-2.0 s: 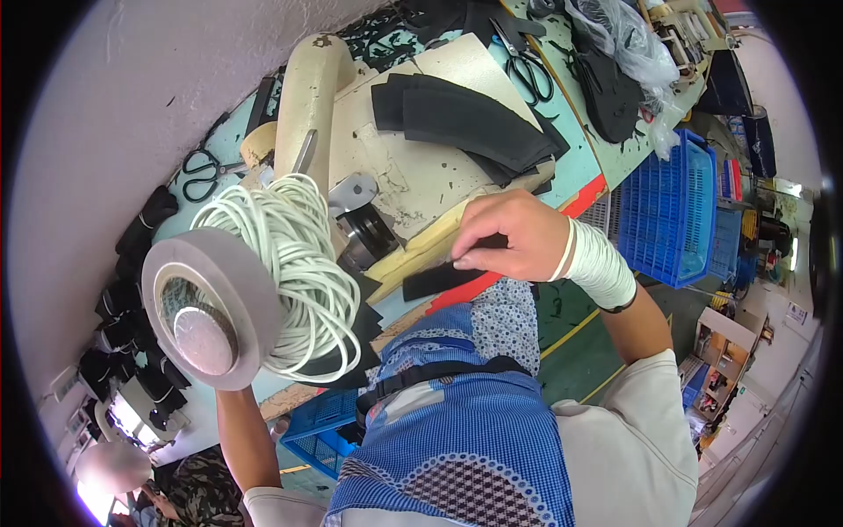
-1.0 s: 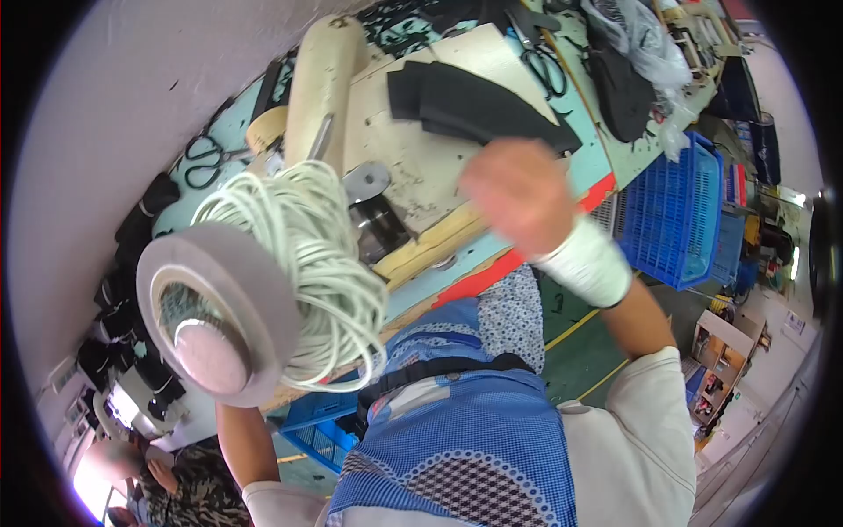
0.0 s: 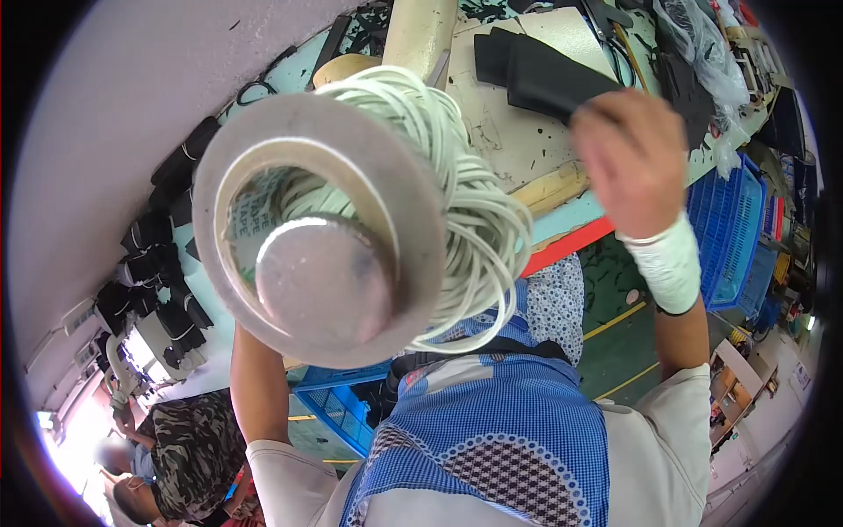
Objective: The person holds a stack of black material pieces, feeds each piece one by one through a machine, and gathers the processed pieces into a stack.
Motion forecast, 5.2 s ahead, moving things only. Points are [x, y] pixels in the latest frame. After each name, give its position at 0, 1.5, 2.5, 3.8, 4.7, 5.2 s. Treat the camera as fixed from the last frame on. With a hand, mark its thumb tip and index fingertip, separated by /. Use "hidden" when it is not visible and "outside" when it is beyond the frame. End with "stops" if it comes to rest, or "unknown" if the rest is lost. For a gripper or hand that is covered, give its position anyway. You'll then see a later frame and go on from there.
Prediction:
stack of black material pieces: [540, 74] [619, 61] [367, 445] [420, 380] [381, 310] [384, 318]
left hand: [334, 243]/[332, 245] [377, 310]/[373, 321] [316, 455]/[275, 350] [436, 400]/[410, 348] [356, 282]/[364, 290] [392, 236]/[379, 254]
right hand: [593, 138]/[590, 123] [615, 95]/[651, 59] [381, 423]/[364, 399] [470, 197]/[466, 187] [515, 225]/[516, 213] [503, 220]/[503, 204]

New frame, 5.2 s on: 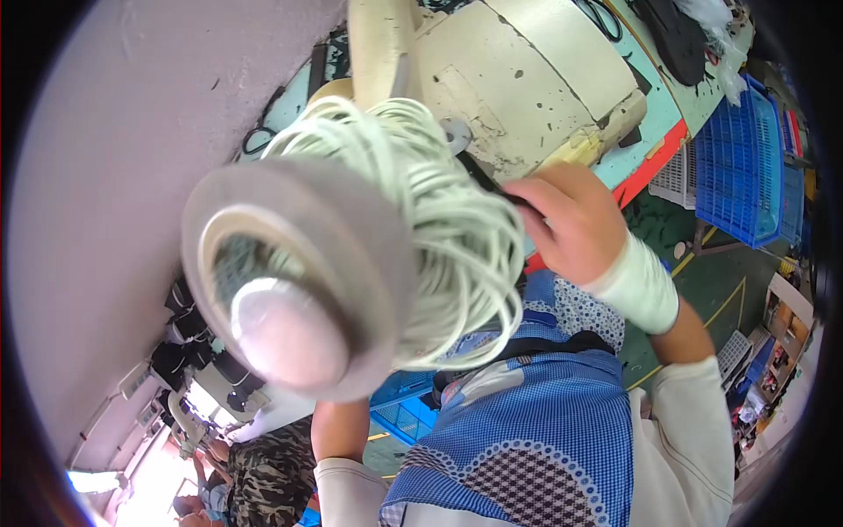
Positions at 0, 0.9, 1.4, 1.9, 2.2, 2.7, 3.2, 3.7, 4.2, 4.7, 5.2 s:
stack of black material pieces: [425, 330] [433, 342] [503, 293] [489, 287] [482, 284] [428, 316] [440, 338] [442, 343] [442, 336] [446, 323] [450, 311]
curved black material piece: [494, 187] [581, 99] [581, 99] [581, 99] hidden hidden hidden hidden hidden hidden hidden
curved black material piece: hidden hidden [471, 189] [583, 100] [583, 100] hidden hidden hidden hidden hidden hidden
curved black material piece: hidden hidden hidden hidden [477, 204] [578, 100] [578, 100] hidden hidden hidden hidden
curved black material piece: hidden hidden hidden hidden hidden hidden hidden [475, 192] [585, 76] [580, 90] hidden
curved black material piece: hidden hidden hidden hidden hidden hidden hidden hidden hidden [481, 190] [598, 77]
left hand: [417, 250]/[409, 269] [402, 328]/[405, 333] [415, 260]/[423, 271] [372, 300]/[385, 297] [419, 250]/[416, 262] [412, 326]/[406, 320] [419, 320]/[422, 304] [398, 276]/[400, 285] [392, 285]/[388, 296] [389, 286]/[394, 298] [407, 296]/[413, 288]
right hand: [519, 211]/[515, 195] [552, 238]/[551, 227] [494, 204]/[479, 176] [547, 196]/[545, 180] [500, 205]/[494, 182] [548, 227]/[557, 216] [495, 287]/[496, 266] [480, 201]/[474, 184] [615, 132]/[619, 115] [485, 200]/[485, 186] [618, 141]/[622, 121]

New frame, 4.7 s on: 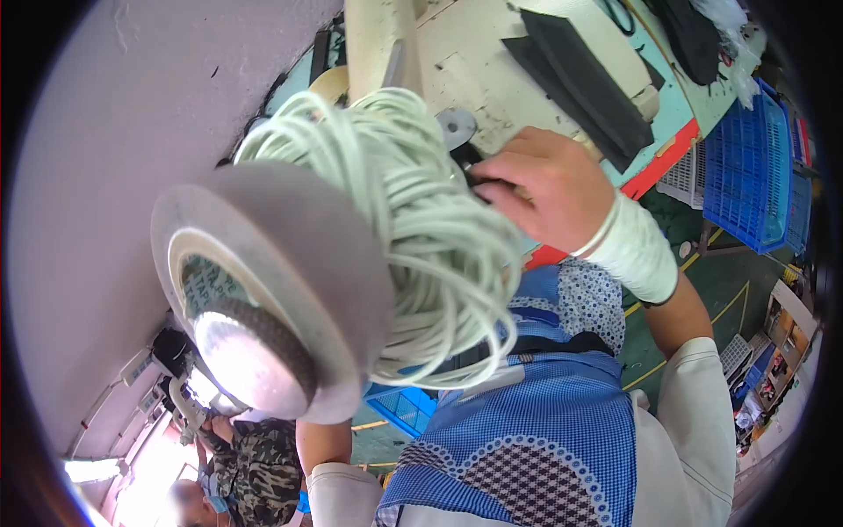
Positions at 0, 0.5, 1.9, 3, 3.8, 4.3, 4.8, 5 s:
stack of black material pieces: [443, 317] [446, 304] hidden [424, 306] [424, 310] [431, 311] stops
pile of black material pieces: [580, 92] [580, 92] [580, 92] [562, 77] [585, 83] stops
curved black material piece: [485, 182] [610, 69] hidden hidden hidden hidden hidden hidden
curved black material piece: hidden hidden hidden hidden hidden [513, 211] [365, 297] [420, 290]
left hand: [388, 277]/[394, 290] [406, 288]/[412, 280] [418, 245]/[403, 265] [414, 296]/[387, 260] [420, 299]/[421, 284] [400, 258]/[413, 270] [366, 299]/[368, 287] [403, 297]/[405, 293]
right hand: [489, 193]/[488, 178] [629, 137]/[635, 117] [536, 207]/[542, 199] [565, 136]/[593, 89] [503, 237]/[502, 209] [562, 212]/[564, 203] [546, 233]/[555, 219] [529, 235]/[537, 228]

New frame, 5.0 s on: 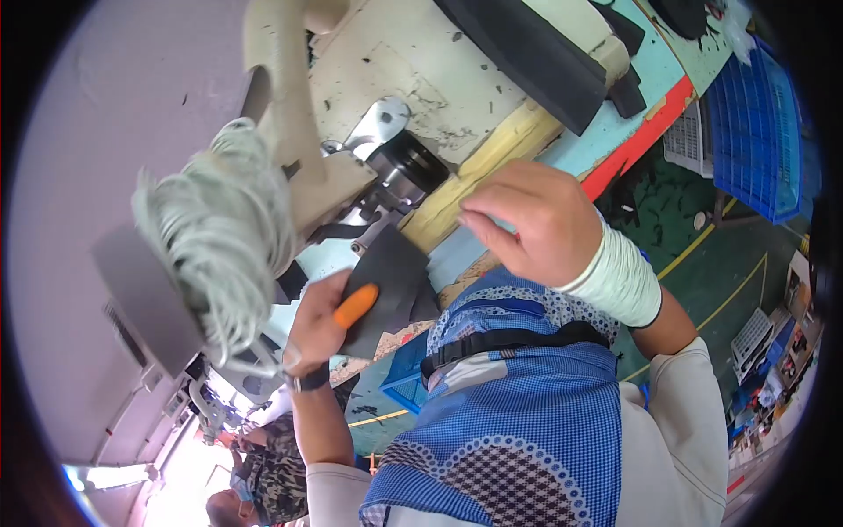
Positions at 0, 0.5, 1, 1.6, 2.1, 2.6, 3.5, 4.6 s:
stack of black material pieces: [419, 306] [419, 306] [402, 295] [396, 316] [407, 300] [396, 302] [392, 304] [404, 303]
curved black material piece: [385, 283] [449, 196] [527, 202] [494, 233] stops
curved black material piece: hidden hidden hidden hidden hidden [442, 220] [433, 201] hidden
left hand: [368, 291]/[374, 287] [359, 250]/[366, 260] [405, 314]/[374, 290] [367, 295]/[377, 286] [364, 254]/[364, 258] [367, 253]/[376, 253] [374, 238]/[382, 250] [387, 309]/[371, 297]
right hand: [472, 220]/[480, 213] [496, 182]/[491, 160] [524, 218]/[529, 208] [437, 268]/[433, 236] [466, 198]/[449, 164] [460, 221]/[455, 209] [489, 194]/[482, 180] [515, 87]/[551, 58]

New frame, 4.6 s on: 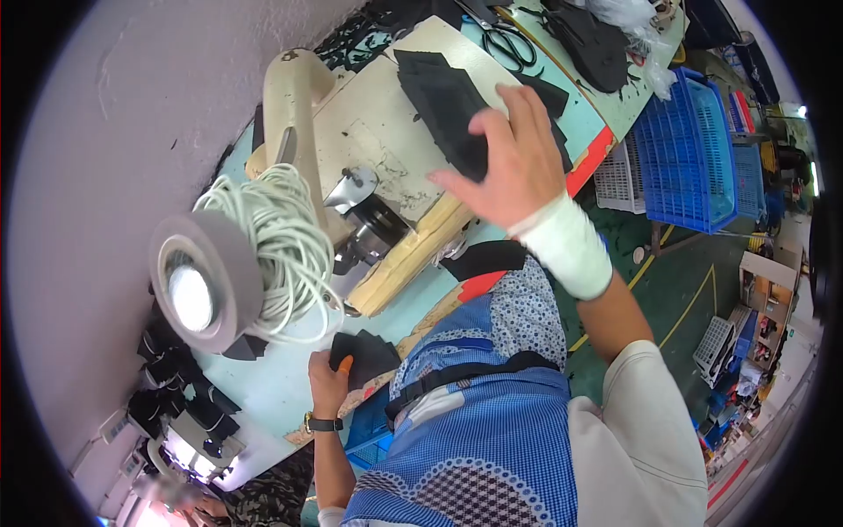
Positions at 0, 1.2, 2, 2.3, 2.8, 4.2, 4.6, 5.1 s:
stack of black material pieces: [365, 356] [368, 356] [390, 360] [393, 363] [446, 363] [385, 339] [383, 343] [380, 348]
small blue-handled metal tool: hidden hidden [473, 17] [473, 17] [473, 17] [404, 255] [396, 262] [388, 266]
curved black material piece: [485, 258] [485, 258] [473, 264] [499, 112] [435, 148] hidden hidden hidden
left hand: [349, 363]/[333, 354] [367, 377]/[333, 338] [383, 378]/[376, 360] [386, 377]/[377, 356] [441, 381]/[429, 359] [371, 351]/[370, 332] stops
right hand: [460, 159]/[486, 135] [488, 177]/[486, 161] [502, 274]/[505, 262] [556, 178]/[557, 160] [510, 35]/[508, 35] [404, 259]/[409, 251] [392, 266]/[407, 265] [387, 273]/[400, 269]

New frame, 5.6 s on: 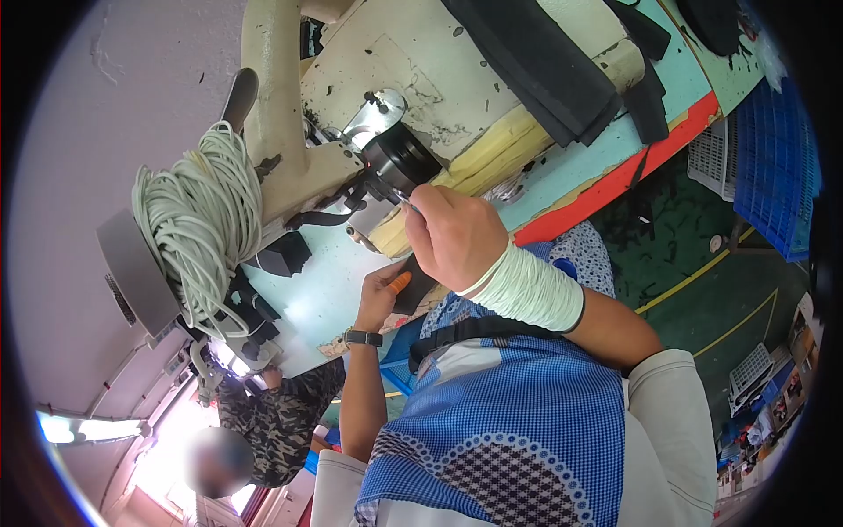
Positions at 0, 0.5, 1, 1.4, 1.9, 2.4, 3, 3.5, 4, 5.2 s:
stack of black material pieces: [415, 285] [414, 286] [417, 298] [393, 315] [383, 290] [364, 269] [402, 262] [373, 283] [388, 256] [363, 279]
small blue-handled metal tool: [408, 203] [400, 200] [394, 203] [663, 42] outside stops
curved black material piece: hidden hidden hidden hidden [402, 227] [483, 0] [489, 31] hidden hidden hidden
curved black material piece: hidden hidden hidden hidden hidden hidden [445, 197] [487, 23] hidden hidden
left hand: [399, 286]/[410, 262] [406, 280]/[410, 263] [407, 284]/[413, 270] [362, 319]/[374, 311] [341, 263]/[352, 265] [346, 261]/[357, 251] [359, 229]/[360, 234] [349, 249]/[358, 265] [358, 243]/[361, 251] [348, 239]/[359, 252]
right hand: [406, 215]/[423, 211] [405, 211]/[419, 210] [413, 216]/[424, 206] [643, 58]/[644, 62] [459, 178]/[439, 148] [514, 86]/[504, 65] [476, 194]/[464, 181] [423, 181]/[412, 161] [536, 105]/[541, 87] [410, 177]/[404, 158]

